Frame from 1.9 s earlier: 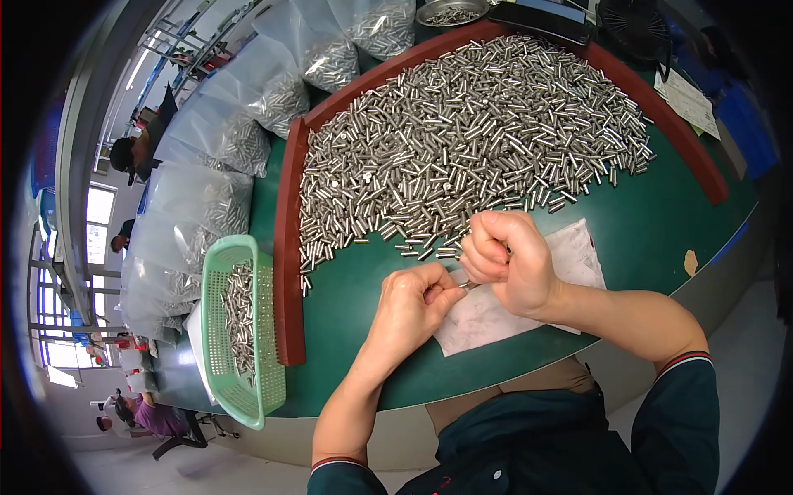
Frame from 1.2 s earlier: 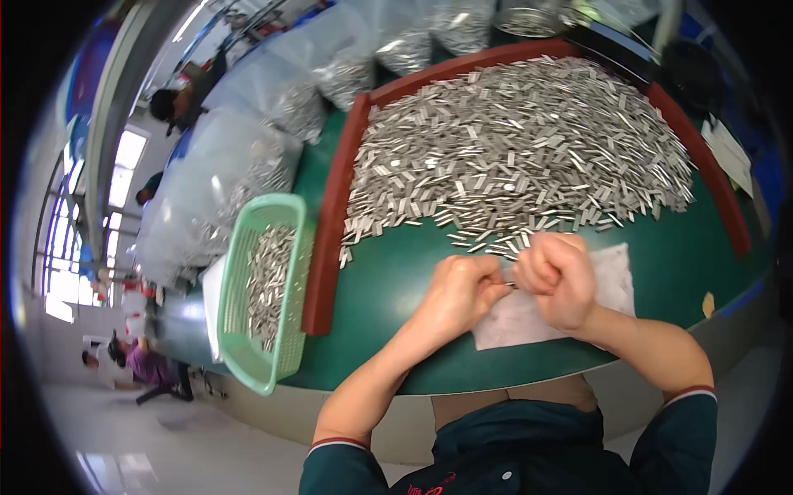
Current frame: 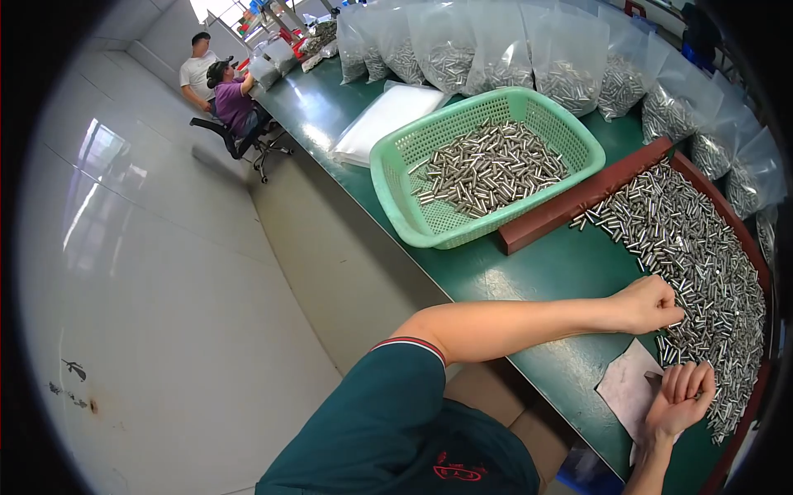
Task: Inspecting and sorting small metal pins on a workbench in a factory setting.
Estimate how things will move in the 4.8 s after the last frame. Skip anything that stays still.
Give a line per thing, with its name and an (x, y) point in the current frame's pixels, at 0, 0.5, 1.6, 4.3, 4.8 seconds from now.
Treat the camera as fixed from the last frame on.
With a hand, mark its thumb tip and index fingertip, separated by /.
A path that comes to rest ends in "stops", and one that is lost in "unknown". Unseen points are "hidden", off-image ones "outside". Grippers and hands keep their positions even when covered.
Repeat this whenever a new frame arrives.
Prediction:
handful of steel pins: hidden hidden (659, 315) (641, 282) (630, 278)
left hand: (671, 319)/(658, 322) (645, 320)/(642, 310) (659, 309)/(661, 312) (659, 273)/(649, 286) (640, 290)/(635, 282)

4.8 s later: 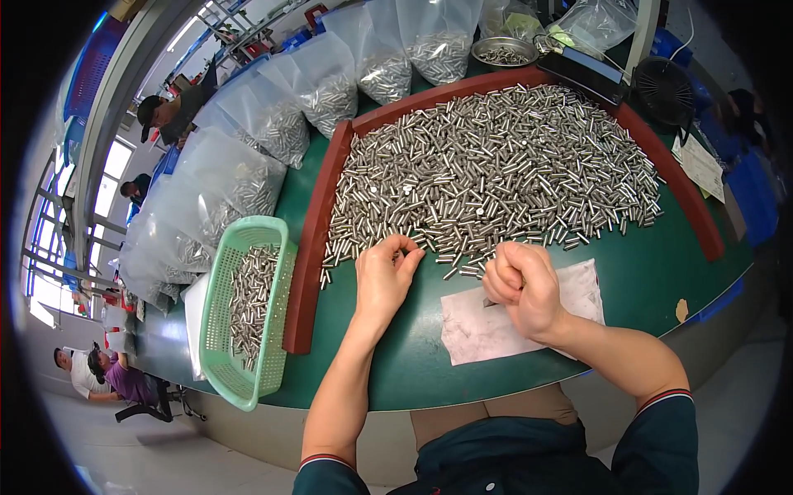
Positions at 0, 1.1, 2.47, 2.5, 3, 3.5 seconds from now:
handful of steel pins: (399, 257) (437, 295) (442, 299) (441, 300) (443, 297) (422, 285)
small steel pin: hidden hidden (476, 300) (475, 300) (473, 298) (444, 261)
left hand: (416, 254)/(407, 254) (463, 298)/(453, 297) (463, 304)/(455, 302) (463, 304)/(455, 302) (465, 301)/(455, 300) (431, 263)/(438, 267)

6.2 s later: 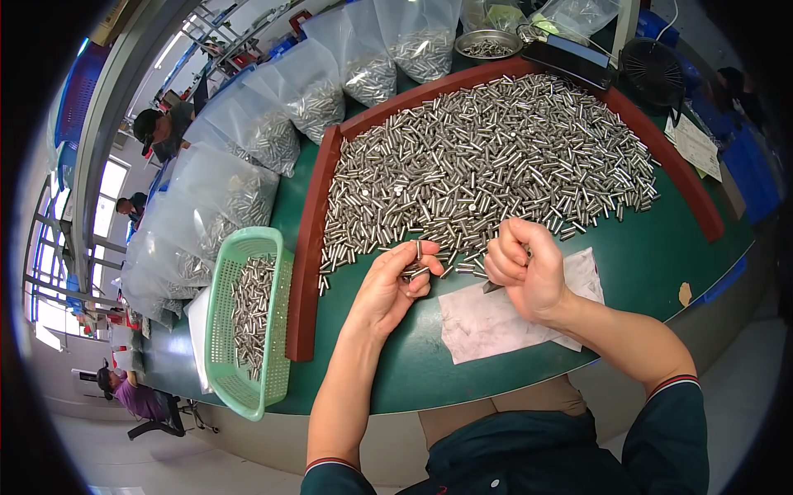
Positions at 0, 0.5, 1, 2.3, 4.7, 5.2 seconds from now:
handful of steel pins: (411, 271) (404, 271) (416, 273) (416, 279) hidden (394, 259)
left hand: (411, 244)/(430, 248) (406, 243)/(414, 267) (442, 268)/(434, 271) (418, 250)/(433, 253) (425, 254)/(408, 253) (403, 250)/(395, 251)

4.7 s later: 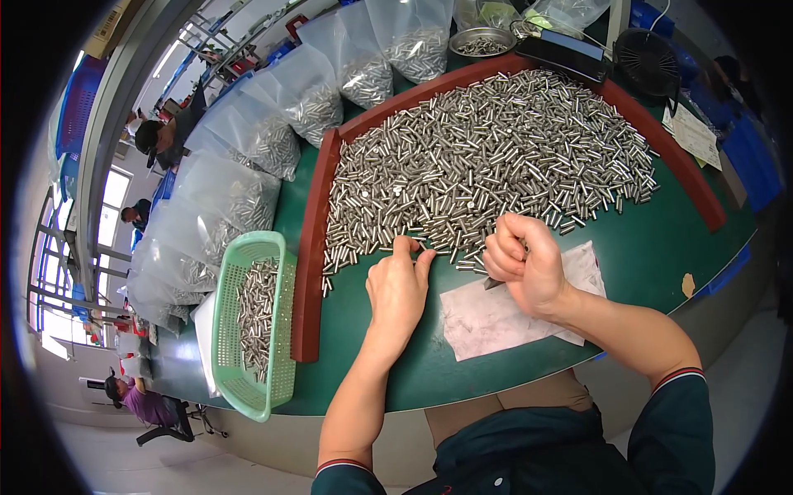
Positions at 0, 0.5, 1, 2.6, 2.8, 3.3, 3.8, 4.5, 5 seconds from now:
flat metal scraping tool: (493, 282) (493, 282) (493, 282) (492, 286) (492, 286) hidden hidden (516, 256) (509, 261)
handful of steel pins: hidden (395, 259) (363, 258) (447, 298) (447, 298) (447, 298) (447, 295) (430, 286) (418, 279)
small steel pin: hidden hidden (382, 251) (476, 292) (476, 292) (474, 291) (462, 279) (442, 261) (428, 255)
left hand: (426, 253)/(409, 252) (403, 249)/(396, 251) (374, 254)/(363, 253) (464, 296)/(457, 295) (464, 296)/(457, 294) (467, 294)/(459, 295) (466, 293)/(460, 291) (435, 259)/(445, 254) (418, 250)/(434, 249)

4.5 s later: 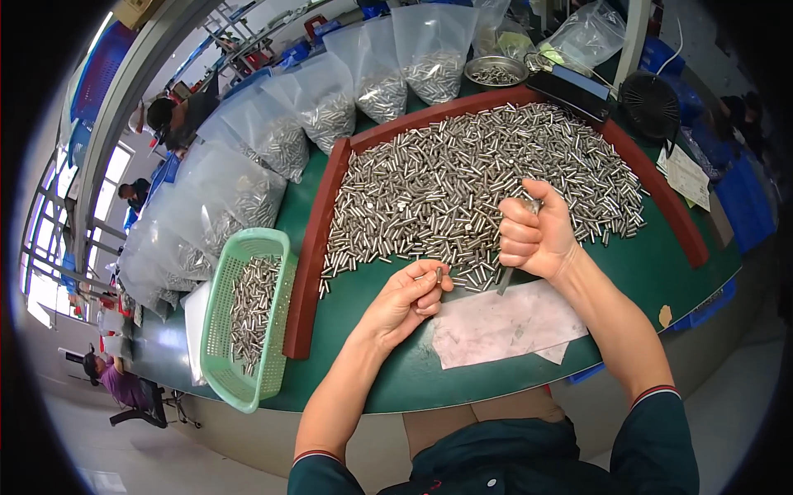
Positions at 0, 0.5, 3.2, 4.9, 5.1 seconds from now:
handful of steel pins: (425, 298) (414, 290) (394, 263) hidden hidden
left hand: (432, 274)/(441, 270) (418, 263)/(432, 264) (404, 265)/(394, 260) (404, 255)/(414, 260) (398, 255)/(412, 260)
right hand: (522, 181)/(539, 222) (520, 187)/(537, 229) (511, 195)/(533, 228) unknown

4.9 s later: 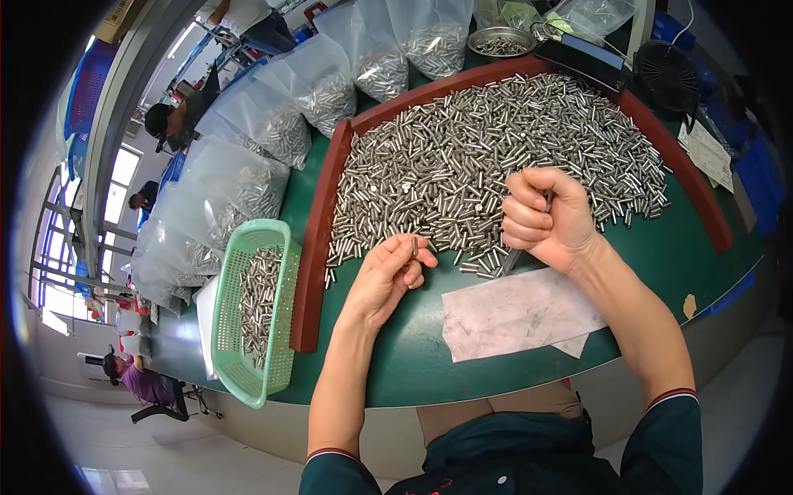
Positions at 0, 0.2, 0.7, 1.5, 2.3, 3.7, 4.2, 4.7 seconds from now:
flat metal scraping tool: hidden hidden (508, 263) hidden (485, 284) hidden (485, 292) hidden
small steel pin: hidden hidden hidden (424, 250) (470, 293) hidden (442, 264) (442, 258)
left hand: (408, 241)/(420, 246) (402, 241)/(417, 246) (430, 253)/(415, 250) (418, 247)/(429, 247) (463, 300)/(451, 297) (466, 295)/(453, 295) (435, 258)/(437, 278) (433, 255)/(441, 267)

